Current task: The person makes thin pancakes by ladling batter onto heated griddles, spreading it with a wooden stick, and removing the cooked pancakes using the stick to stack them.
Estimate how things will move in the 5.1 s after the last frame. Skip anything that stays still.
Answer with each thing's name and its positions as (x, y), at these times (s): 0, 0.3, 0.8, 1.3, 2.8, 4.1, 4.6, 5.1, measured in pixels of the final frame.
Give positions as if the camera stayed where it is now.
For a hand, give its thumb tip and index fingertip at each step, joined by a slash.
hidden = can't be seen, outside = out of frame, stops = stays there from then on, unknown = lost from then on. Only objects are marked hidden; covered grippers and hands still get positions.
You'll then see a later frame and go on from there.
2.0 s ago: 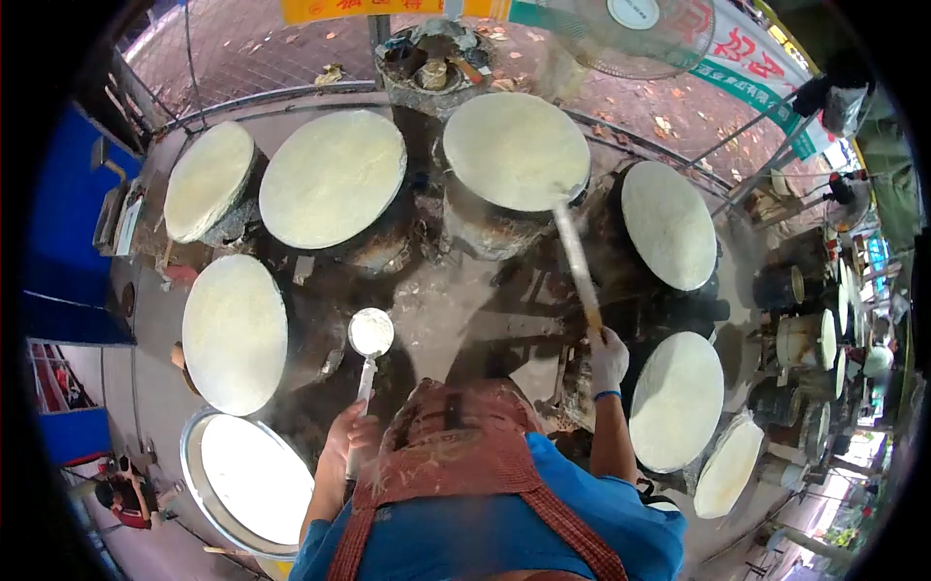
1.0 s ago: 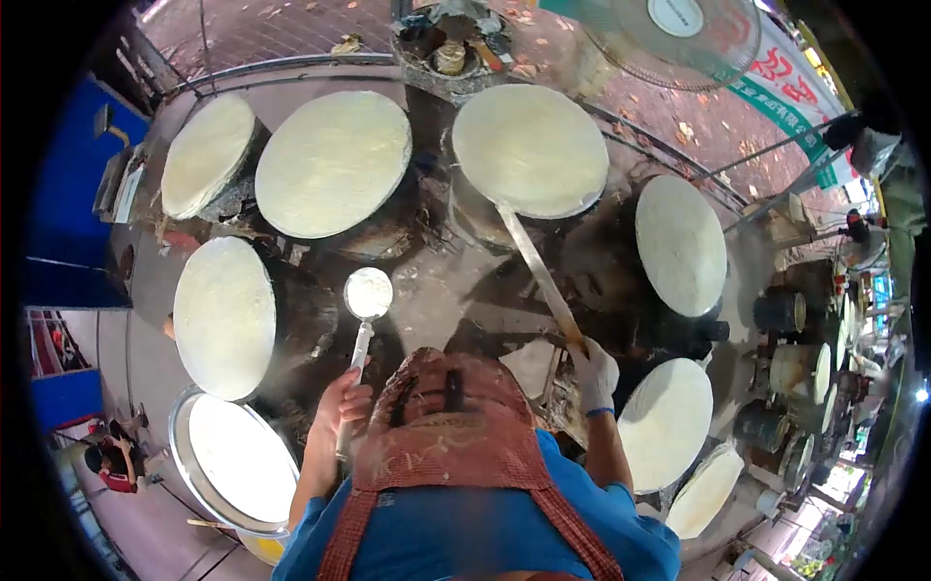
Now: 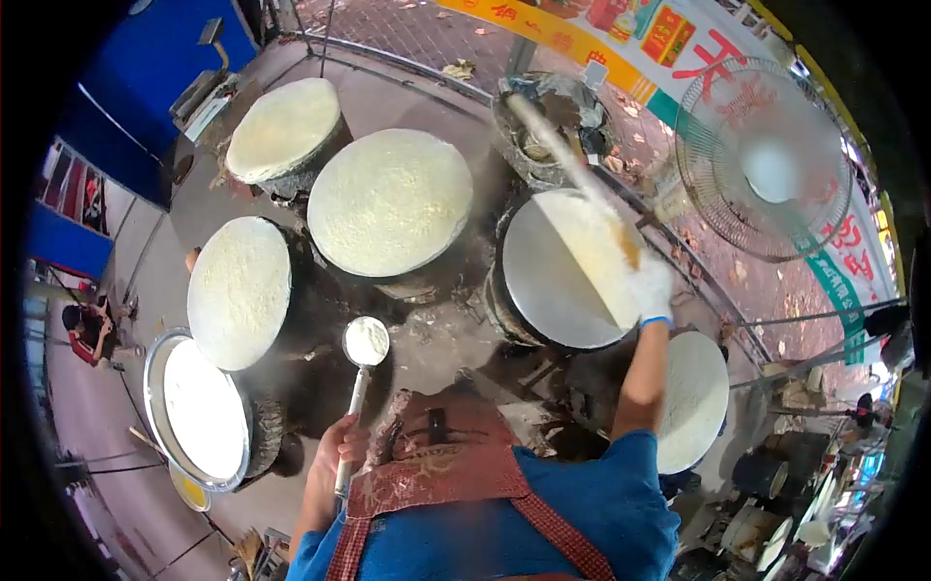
metal ladle with white handle: (359, 388) (341, 395) (262, 451) (234, 422) (213, 480) (350, 422) (591, 262) (602, 190)
long wooden spreading stick: (575, 171) (662, 118) (297, 97) (281, 15) (220, 450) (471, 458) (632, 328) (649, 297)
thin round pancake: (594, 250) (656, 211) (449, 161) (241, 106) (284, 129) stops
left hand: (351, 414)/(354, 411) (334, 424)/(334, 431) (272, 471)/(271, 472) (246, 443)/(251, 457) (210, 473)/(212, 481) (337, 426)/(346, 433) (584, 282)/(585, 260) (565, 230)/(584, 193)
right hand: (625, 261)/(637, 261) (714, 213)/(717, 202) (351, 87)/(365, 79) (271, 40)/(276, 41) (237, 447)/(245, 430) (495, 492)/(504, 482) (613, 403)/(627, 389) (621, 345)/(622, 336)

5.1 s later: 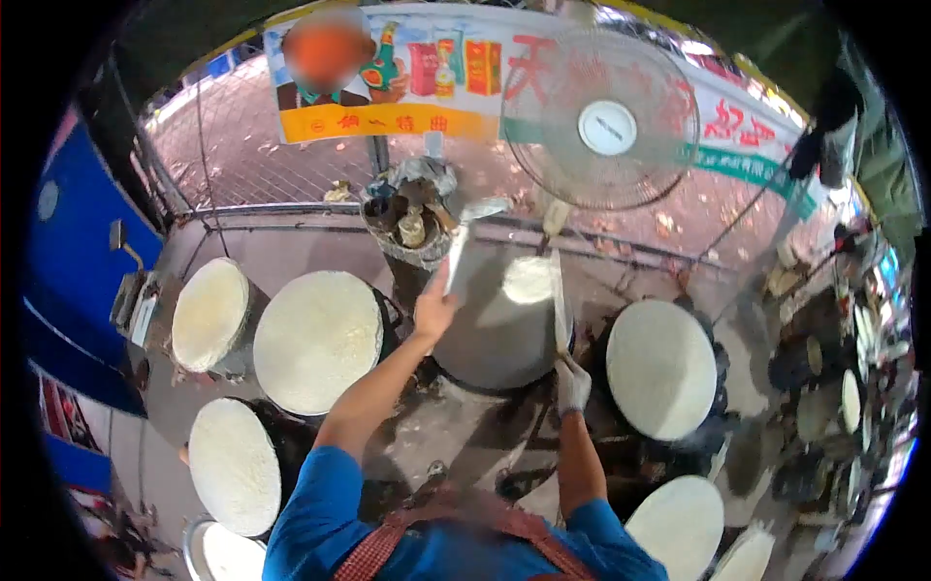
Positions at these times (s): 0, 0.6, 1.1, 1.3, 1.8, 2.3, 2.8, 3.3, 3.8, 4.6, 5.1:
metal ladle with white handle: (458, 247) (396, 362) (385, 373) (376, 395) (379, 418) (378, 431) (377, 433) (367, 441) (349, 483) (326, 520) (355, 507)
long wooden spreading stick: (560, 305) (544, 328) (495, 303) (574, 292) (495, 308) (497, 342) (519, 343) (479, 317) (485, 339) (512, 395) (467, 387)
left hand: (448, 296)/(444, 259) (381, 417)/(376, 388) (390, 429)/(375, 395) (391, 452)/(372, 424) (401, 465)/(383, 445) (410, 472)/(393, 456) (400, 475)/(378, 455) (400, 484)/(374, 465) (386, 518)/(360, 503) (345, 558)/(329, 530) (361, 547)/(366, 525)
right hand: (560, 358)/(558, 351) (550, 364)/(547, 356) (538, 351)/(534, 347) (572, 328)/(568, 332) (555, 341)/(545, 336) (568, 356)/(565, 356) (576, 371)/(567, 367) (546, 334)/(537, 333) (548, 328)/(547, 332) (520, 452)/(521, 448) (504, 435)/(510, 431)

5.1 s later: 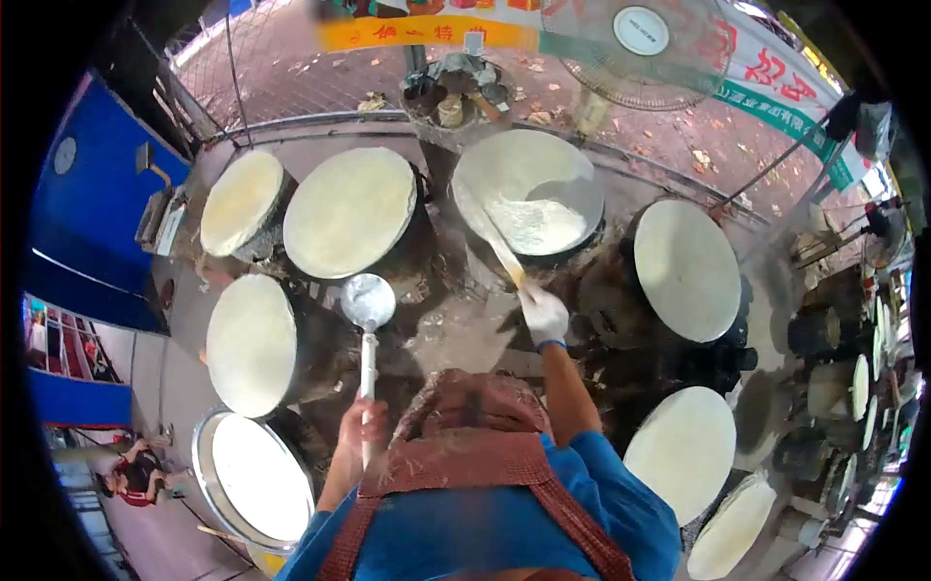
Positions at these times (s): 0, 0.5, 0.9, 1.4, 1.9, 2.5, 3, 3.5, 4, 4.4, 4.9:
metal ladle with white handle: (368, 356) (407, 343) (434, 334) (400, 344) (397, 316) (498, 224) (395, 296) (352, 397) (318, 429) (306, 444) (280, 413)
long wooden spreading stick: (496, 240) (581, 236) (593, 188) (611, 203) (564, 184) (551, 247) (457, 234) (438, 266) (282, 291) (285, 206) (206, 127)
thin round pancake: (349, 212) (349, 212) (349, 212) (349, 212) (349, 212) (349, 212) (349, 212) (349, 212) (343, 213) (338, 187) (312, 98)
left hand: (367, 401)/(377, 379) (398, 388)/(407, 365) (431, 377)/(430, 369) (401, 381)/(400, 374) (396, 341)/(387, 356) (509, 240)/(503, 240) (399, 309)/(401, 312) (358, 411)/(359, 411) (327, 452)/(328, 451) (314, 466)/(315, 463) (290, 434)/(298, 448)
right hand: (530, 292)/(536, 290) (595, 284)/(595, 279) (606, 235)/(609, 232) (600, 253)/(595, 246) (589, 239)/(590, 240) (571, 301)/(576, 293) (509, 314)/(520, 290) (490, 303)/(501, 290) (338, 288)/(342, 274) (318, 207)/(328, 195) (250, 79)/(255, 74)

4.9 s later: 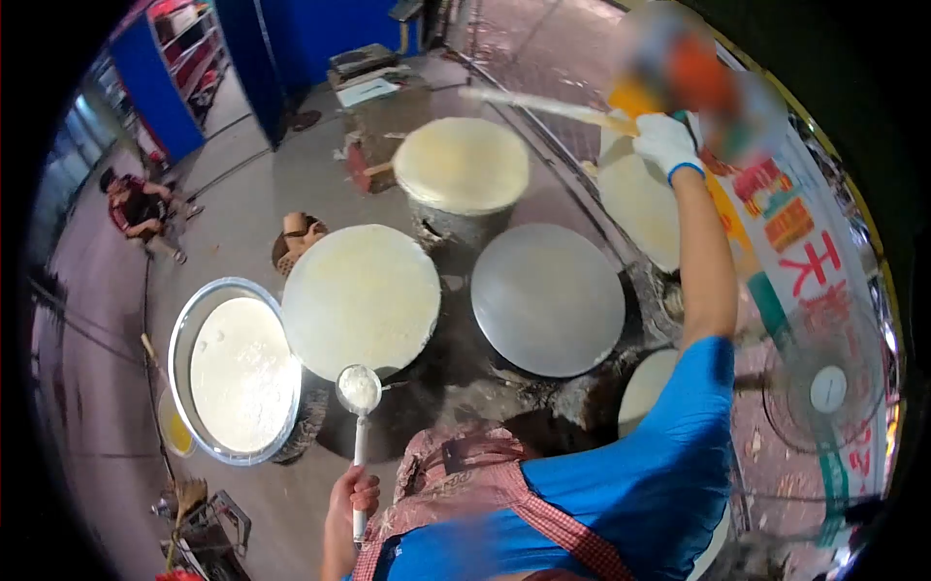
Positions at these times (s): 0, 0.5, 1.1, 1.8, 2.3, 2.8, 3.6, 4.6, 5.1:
metal ladle with white handle: (361, 436) (342, 440) (305, 448) (251, 455) (83, 436) (144, 433) (557, 310) (453, 314) (446, 323)
long wooden spreading stick: (553, 109) (565, 67) (508, 154) (256, 405) (152, 353) (235, 406) (646, 379) (623, 314) (552, 284)
thin round pancake: (640, 203) (470, 122) (464, 165) stops
left hand: (356, 461)/(356, 483) (348, 466)/(352, 464) (311, 471)/(320, 458) (256, 454)/(258, 458) (86, 440)/(89, 443) (148, 439)/(146, 454) (551, 338)/(547, 331) (420, 362)/(433, 329) (421, 377)/(425, 339)
right hand: (640, 139)/(644, 136) (554, 96)/(558, 103) (508, 183)/(528, 189) (278, 402)/(293, 394) (203, 395)/(209, 379) (297, 444)/(305, 435) (633, 463)/(647, 449) (604, 357)/(603, 350) (558, 344)/(560, 337)

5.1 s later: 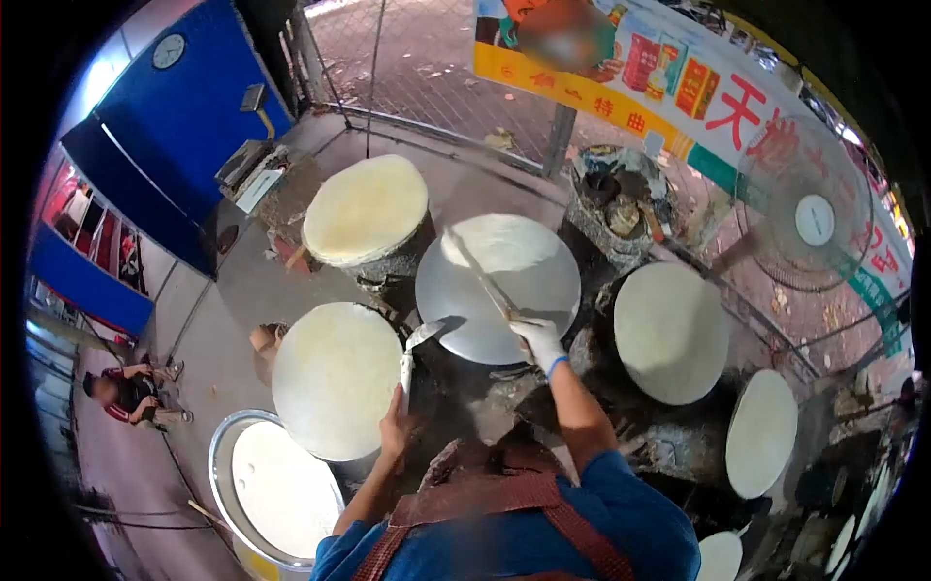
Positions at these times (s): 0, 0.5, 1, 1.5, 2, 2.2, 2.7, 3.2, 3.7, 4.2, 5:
metal ladle with white handle: (407, 363) (408, 382) (419, 424) (419, 450) (417, 459) (417, 462) (403, 482) (384, 516) (373, 532) (405, 501) (435, 473)
long wooden spreading stick: (483, 276) (546, 243) (495, 277) (502, 304) (514, 303) (503, 301) (524, 332) (477, 379) (539, 354) (547, 328) (571, 242)
left hand: (412, 420)/(397, 386) (428, 442)/(406, 415) (446, 471)/(420, 452) (452, 491)/(424, 472) (454, 503)/(424, 484) (454, 508)/(422, 489) (438, 532)/(409, 513) (399, 557)/(381, 527) (388, 572)/(384, 549) (412, 542)/(410, 522) (443, 521)/(438, 500)
right hand: (518, 327)/(518, 319) (570, 284)/(564, 281) (556, 300)/(561, 306) (575, 307)/(570, 312) (590, 292)/(592, 296) (572, 288)/(577, 291) (604, 318)/(605, 317) (514, 431)/(520, 421) (563, 407)/(567, 395) (558, 370)/(562, 367) (586, 291)/(584, 293)

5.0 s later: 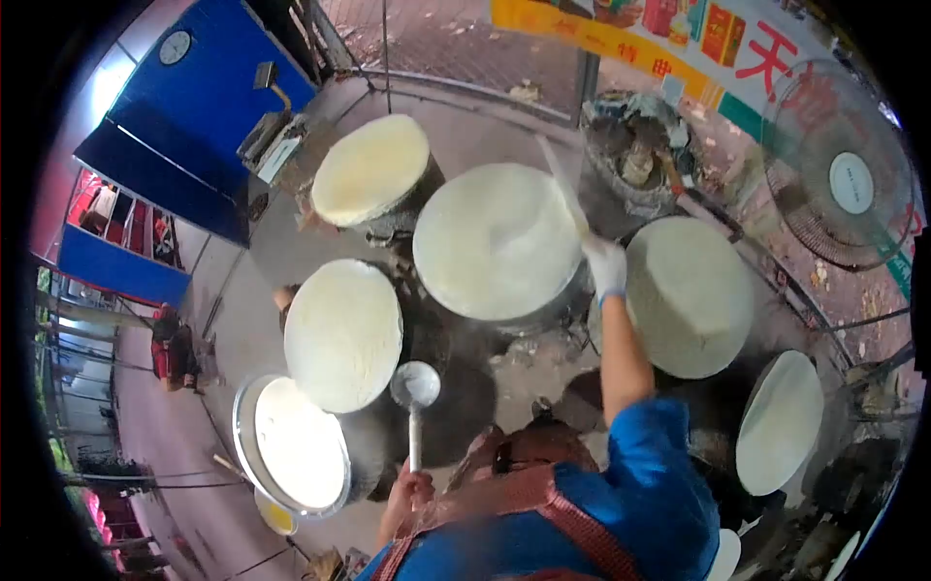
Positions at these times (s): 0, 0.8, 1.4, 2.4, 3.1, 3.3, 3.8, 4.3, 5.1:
metal ladle with white handle: (415, 428) (388, 412) (437, 307) (391, 522) (343, 508) (300, 451) (288, 425) (279, 477) (330, 548)
long wooden spreading stick: (564, 192) (546, 213) (542, 289) (443, 368) (436, 405) (363, 395) (327, 392) (318, 391) (427, 454)
left hand: (417, 478)/(416, 456) (387, 438)/(380, 452) (459, 317)/(450, 315) (397, 526)/(400, 544) (350, 513)/(351, 529) (307, 449)/(311, 456) (296, 426)/(293, 424) (280, 487)/(283, 484) (336, 563)/(337, 553)
right hand: (580, 245)/(581, 247) (575, 269)/(580, 267) (571, 348)/(582, 342) (498, 409)/(509, 390) (503, 448)/(503, 431) (424, 436)/(419, 414) (362, 434)/(370, 421) (354, 439)/(361, 426) (433, 432)/(438, 428)

